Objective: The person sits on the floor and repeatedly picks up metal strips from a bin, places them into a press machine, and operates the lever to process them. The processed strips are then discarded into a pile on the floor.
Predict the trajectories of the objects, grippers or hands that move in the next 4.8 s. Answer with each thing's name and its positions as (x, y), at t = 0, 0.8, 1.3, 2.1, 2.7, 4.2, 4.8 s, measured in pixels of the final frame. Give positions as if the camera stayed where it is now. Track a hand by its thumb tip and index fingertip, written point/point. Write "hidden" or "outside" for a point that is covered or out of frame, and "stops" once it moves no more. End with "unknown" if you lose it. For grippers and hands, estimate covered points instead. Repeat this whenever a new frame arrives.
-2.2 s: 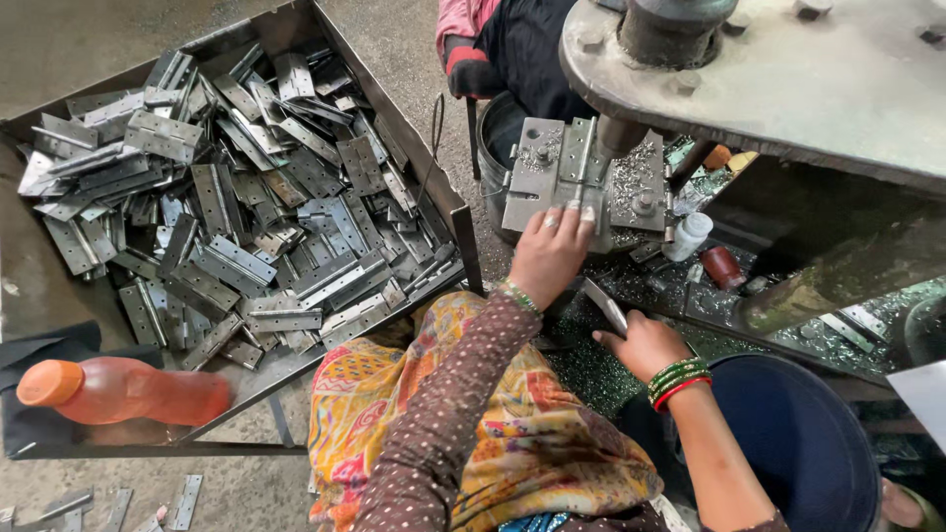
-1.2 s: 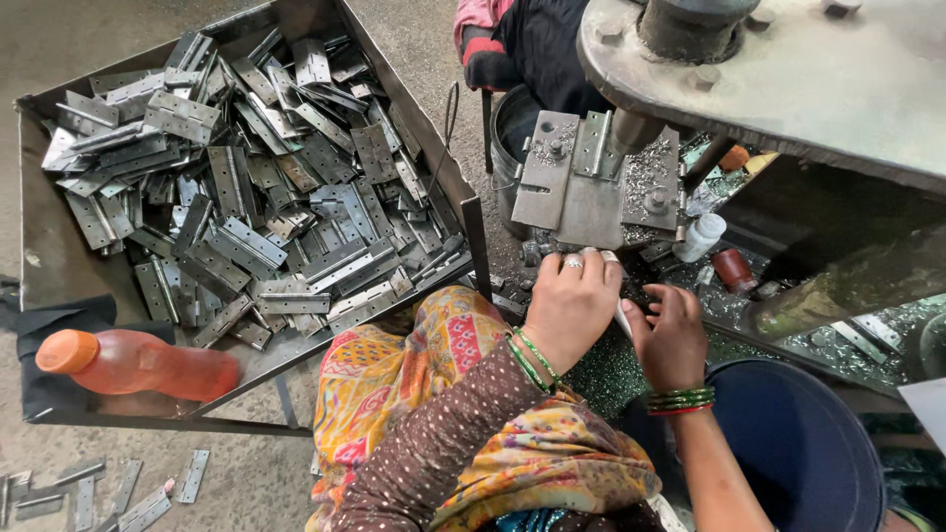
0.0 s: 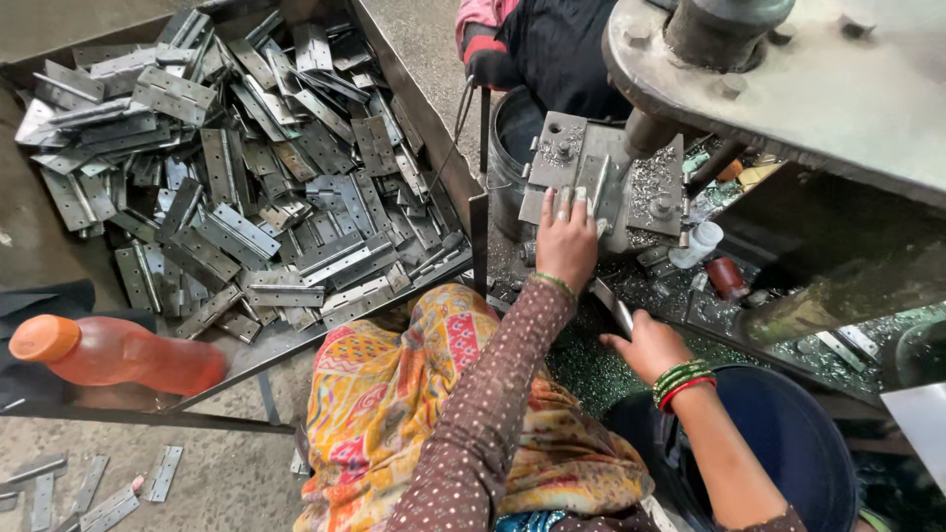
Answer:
metal press lever: (613, 306) (599, 340) (597, 349) (624, 336) (624, 336) (604, 339) (603, 340)
steel hinge: (597, 189) (603, 173) (601, 158) (645, 246) (588, 220) (598, 182) (604, 170)
left hand: (590, 227)/(584, 221) (592, 219)/(589, 208) (591, 197)/(590, 196) (628, 240)/(624, 232) (591, 258)/(585, 225) (587, 216)/(582, 210) (596, 219)/(594, 207)
right hand: (610, 346)/(642, 339) (591, 371)/(615, 361) (592, 375)/(616, 363) (692, 316)/(718, 308) (660, 312)/(682, 301) (597, 367)/(622, 358) (594, 371)/(618, 365)

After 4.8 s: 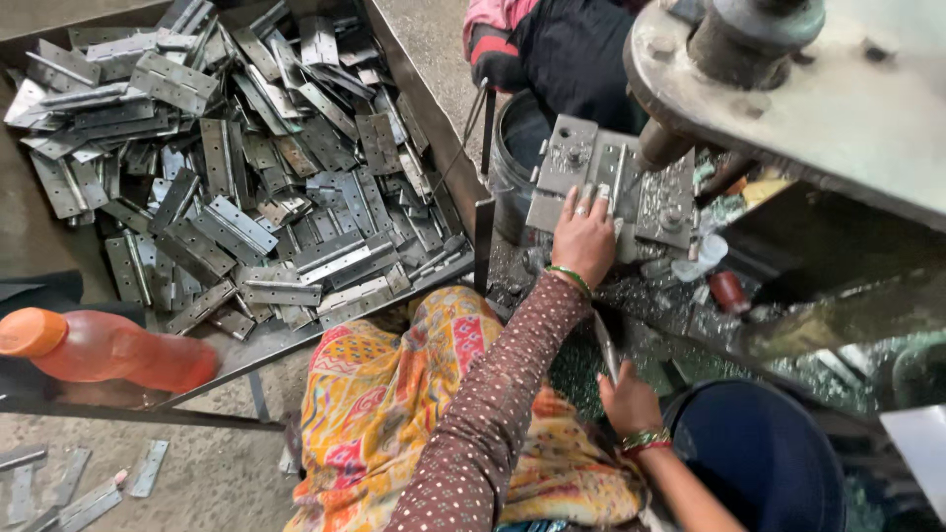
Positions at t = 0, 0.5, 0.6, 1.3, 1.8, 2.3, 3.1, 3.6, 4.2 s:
metal press lever: (606, 347) (607, 363) (609, 356) (643, 333) (614, 315) (620, 323) (611, 346) stops
steel hinge: (616, 177) (623, 174) (608, 166) (614, 167) (614, 167) (614, 167) (624, 148) hidden hidden
steel hinge: (334, 262) (334, 262) (334, 262) (348, 266) (491, 184) (601, 228) (612, 208) (610, 186) (617, 172)
left hand: (606, 226)/(604, 214) (613, 214)/(610, 205) (605, 233)/(599, 222) (346, 279)/(347, 273) (507, 220)/(511, 198) (598, 273)/(590, 254) (600, 245)/(596, 240) (604, 218)/(595, 210) (611, 224)/(606, 214)
right hand: (596, 378)/(620, 373) (600, 382)/(623, 382) (599, 387)/(622, 388) (664, 350)/(693, 341) (629, 334)/(652, 320) (618, 337)/(637, 322) (599, 378)/(624, 370) (602, 372)/(625, 365) (592, 377)/(618, 365)

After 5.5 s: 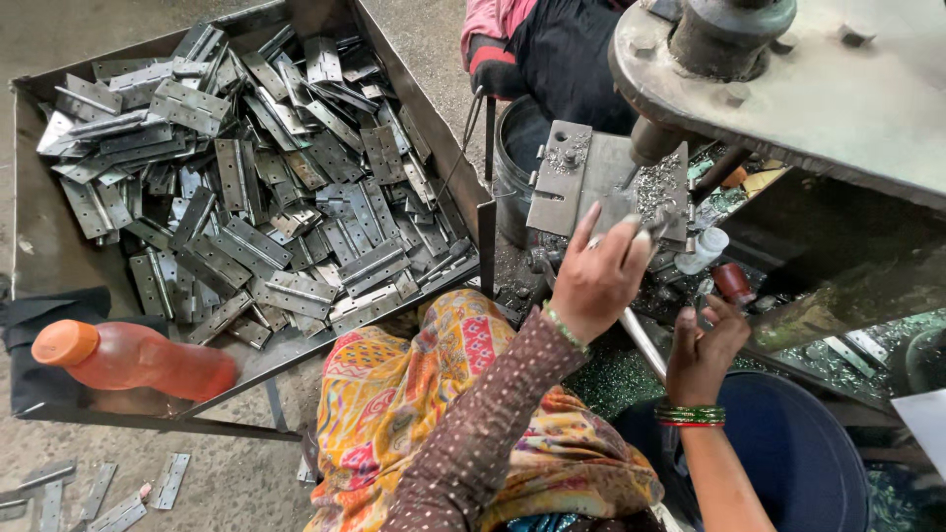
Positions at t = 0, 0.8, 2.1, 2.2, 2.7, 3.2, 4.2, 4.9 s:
metal press lever: (637, 334) (637, 334) (616, 324) (611, 345) (618, 346) (637, 323) (609, 310) (623, 315)
steel hinge: (639, 231) (610, 212) (612, 176) (615, 174) (619, 160) (612, 161) stops
steel hinge: (374, 269) (374, 269) (374, 269) (374, 269) (374, 269) (374, 269) (392, 254) (608, 212)
left hand: (644, 251)/(637, 243) (610, 243)/(600, 222) (611, 215)/(606, 200) (609, 218)/(604, 202) (613, 207)/(608, 197) (484, 255)/(484, 231) (390, 279)/(380, 254) (611, 237)/(597, 222)
right hand: (684, 313)/(710, 301) (657, 313)/(684, 302) (610, 361)/(641, 355) (601, 372)/(629, 362) (611, 377)/(642, 366) (666, 341)/(697, 335) (632, 330)/(657, 312) (620, 332)/(643, 314)

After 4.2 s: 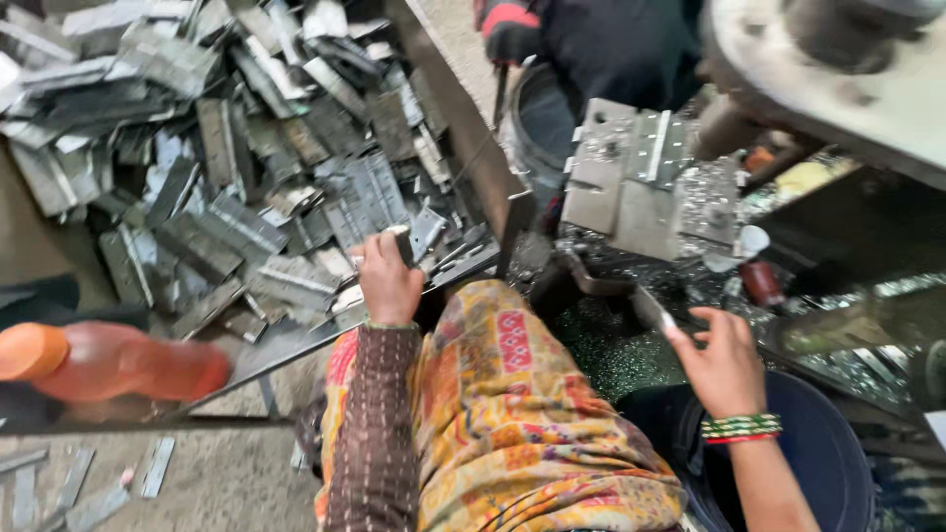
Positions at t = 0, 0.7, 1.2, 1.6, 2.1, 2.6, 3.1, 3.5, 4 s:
metal press lever: (655, 313) (667, 319) (639, 331) (635, 347) (639, 344) (652, 329) (684, 333) stops
steel hinge: (658, 148) (658, 148) (684, 127) hidden hidden hidden hidden hidden hidden
steel hinge: (414, 239) (656, 204) (651, 197) (652, 187) (657, 162) (665, 136) (644, 192) (674, 256) (629, 195)
left hand: (410, 265)/(401, 238) (659, 232)/(643, 214) (643, 231)/(633, 215) (650, 217)/(636, 204) (653, 205)/(647, 197) (654, 181)/(646, 184) (644, 246)/(637, 239) (663, 260)/(665, 252) (609, 224)/(598, 196)
right hand: (673, 333)/(699, 314) (657, 333)/(682, 314) (635, 359)/(658, 350) (627, 374)/(650, 368) (624, 372)/(652, 360) (634, 363)/(664, 356) (681, 309)/(714, 296) (730, 313)/(755, 301) (719, 318)/(746, 306)

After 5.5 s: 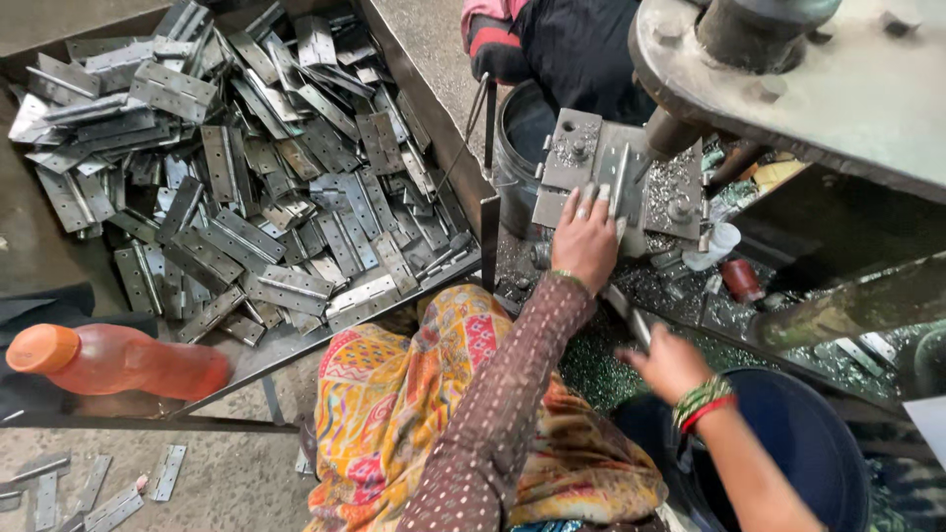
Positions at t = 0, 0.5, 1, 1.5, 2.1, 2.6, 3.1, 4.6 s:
metal press lever: (630, 316) (626, 323) (619, 320) (616, 336) (663, 325) (631, 313) (621, 315) (615, 325)
steel hinge: (618, 180) (617, 164) (612, 154) (608, 152) (611, 157) (611, 157) (611, 157) (613, 143)
steel hinge: (349, 244) (349, 244) (349, 244) (349, 244) (328, 253) (343, 237) (559, 200) (604, 207)
left hand: (618, 221)/(607, 214) (606, 213)/(604, 202) (607, 199)/(602, 194) (597, 220)/(591, 219) (345, 267)/(315, 256) (352, 253)/(316, 248) (563, 229)/(545, 202) (605, 234)/(592, 208)
right hand: (624, 355)/(659, 339) (620, 360)/(652, 349) (613, 358)/(647, 347) (604, 376)/(631, 367) (693, 328)/(723, 316) (662, 322)/(688, 311) (631, 326)/(652, 308) (612, 359)/(644, 348)

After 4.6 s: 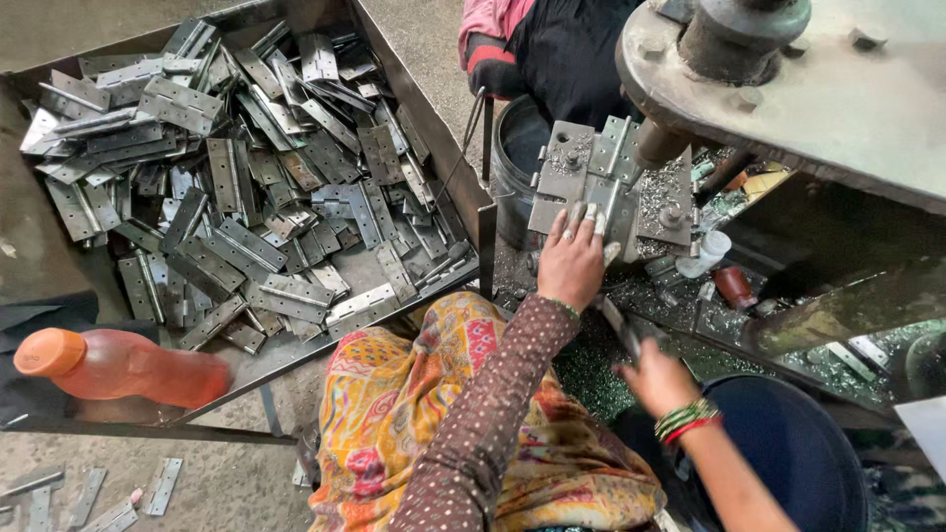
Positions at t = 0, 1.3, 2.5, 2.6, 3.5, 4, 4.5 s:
steel hinge: (608, 211) (608, 157) (589, 214) (585, 210) (608, 212) (604, 187) (611, 164)
left hand: (609, 237)/(596, 212) (601, 198)/(597, 189) (625, 227)/(617, 218) (604, 237)/(585, 223) (604, 235)/(594, 218) (595, 233)/(589, 216) (601, 223)/(597, 216)
right hand: (616, 361)/(649, 351) (613, 365)/(644, 358) (676, 312)/(704, 298) (672, 313)/(697, 299) (621, 374)/(649, 351) (606, 377)/(636, 362) (599, 375)/(627, 360)

